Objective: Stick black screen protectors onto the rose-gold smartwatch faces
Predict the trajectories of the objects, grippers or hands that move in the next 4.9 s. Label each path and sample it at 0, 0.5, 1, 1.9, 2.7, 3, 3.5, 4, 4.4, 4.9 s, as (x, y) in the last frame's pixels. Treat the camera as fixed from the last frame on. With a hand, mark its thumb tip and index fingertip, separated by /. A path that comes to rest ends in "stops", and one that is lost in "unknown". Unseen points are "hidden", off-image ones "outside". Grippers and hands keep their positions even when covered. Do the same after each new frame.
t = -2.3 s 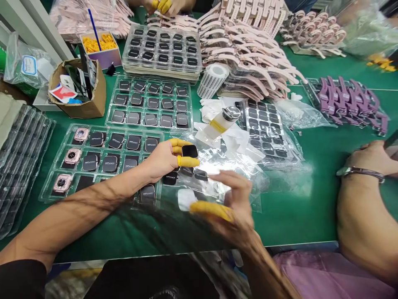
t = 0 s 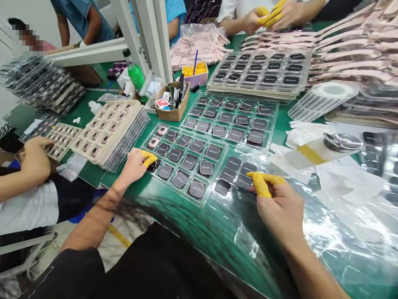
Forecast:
rose-gold smartwatch: hidden hidden (174, 142) (264, 167) (265, 175) (263, 171) (263, 168) (262, 169) (260, 154) (257, 160)
right hand: (252, 182)/(248, 189) (242, 183)/(245, 191) (256, 180)/(250, 169) (310, 187)/(328, 188) (304, 165)/(281, 180) (265, 183)/(268, 166) (272, 184)/(266, 162) (269, 183)/(271, 160) (262, 182)/(265, 171) (234, 183)/(229, 181)

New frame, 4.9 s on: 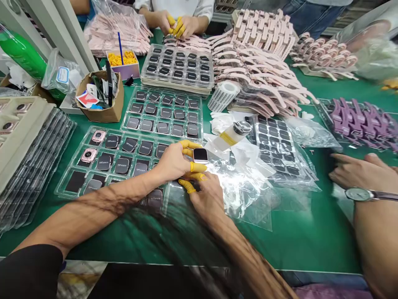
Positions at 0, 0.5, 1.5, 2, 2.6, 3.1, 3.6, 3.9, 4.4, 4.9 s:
rose-gold smartwatch: (200, 155) (202, 165) (204, 168) (202, 164) (76, 182) (74, 179) stops
rose-gold smartwatch: (89, 154) (89, 154) (89, 154) (89, 154) (89, 154) (84, 154) (209, 161) (205, 160) stops
black screen protector: hidden (211, 214) (203, 169) (201, 164) hidden hidden hidden hidden hidden hidden
left hand: (207, 171)/(202, 150) (208, 181)/(207, 161) (200, 180)/(206, 164) (210, 170)/(205, 162) (75, 171)/(80, 167) (94, 158)/(93, 150) (230, 163)/(208, 155) (217, 175)/(207, 155) (208, 173)/(207, 151) (215, 173)/(209, 149)
right hand: (188, 180)/(183, 178) (214, 194)/(211, 197) (207, 166)/(210, 164) (217, 154)/(214, 154) (205, 171)/(203, 168) (202, 169)/(197, 169) (233, 162)/(226, 164) (227, 162)/(230, 161) (206, 169)/(204, 153) (209, 172)/(208, 148)

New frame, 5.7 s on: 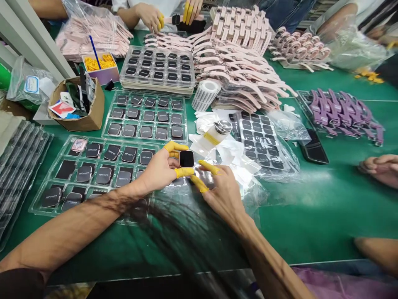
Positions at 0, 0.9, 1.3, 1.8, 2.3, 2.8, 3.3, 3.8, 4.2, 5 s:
rose-gold smartwatch: (187, 159) (187, 162) (185, 159) (185, 158) (182, 155) (188, 166) (189, 170) (190, 170) (188, 169) (63, 175)
left hand: (197, 176)/(188, 153) (191, 178)/(189, 155) (195, 176)/(186, 153) (198, 175)/(185, 151) (195, 171)/(184, 150) (191, 179)/(192, 161) (189, 181)/(192, 163) (189, 181)/(193, 163) (196, 176)/(194, 164) (69, 175)/(67, 158)
right hand: (199, 173)/(200, 163) (190, 176)/(195, 169) (188, 174)/(193, 171) (191, 173)/(196, 167) (197, 172)/(196, 173) (199, 163)/(202, 163) (192, 167)/(196, 166) (193, 166)/(197, 167) (199, 161)/(203, 158) (196, 169)/(193, 178)

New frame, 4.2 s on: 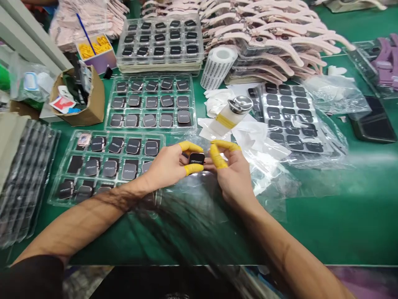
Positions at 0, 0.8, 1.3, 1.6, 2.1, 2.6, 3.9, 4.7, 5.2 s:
rose-gold smartwatch: (197, 159) (74, 170) stops
rose-gold smartwatch: (84, 140) (84, 140) (79, 146) (74, 137) (198, 152) (203, 160) (186, 136) (185, 140) (195, 157)
left hand: (206, 166)/(203, 153) (78, 170)/(76, 154) (86, 154)/(90, 147) (77, 138)/(76, 127) (218, 162)/(199, 134) (212, 177)/(203, 151) (199, 152)/(184, 128) (201, 155)/(189, 135) (198, 173)/(200, 152)
right hand: (208, 150)/(214, 146) (205, 159)/(202, 169) (196, 168)/(195, 166) (201, 162)/(196, 160) (205, 160)/(202, 149) (218, 160)/(222, 160) (185, 165)/(192, 153) (198, 181)/(184, 186) (200, 159)/(205, 153)

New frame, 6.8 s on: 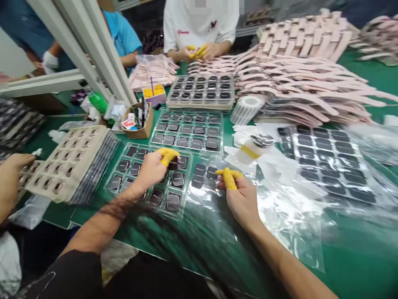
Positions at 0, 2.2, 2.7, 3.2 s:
clear plastic watch tray: (148, 176) (189, 131) (186, 133) (186, 133)
right hand: (223, 173)/(219, 178) (215, 153)/(209, 149) (213, 156)/(211, 150) (210, 160)/(207, 156)

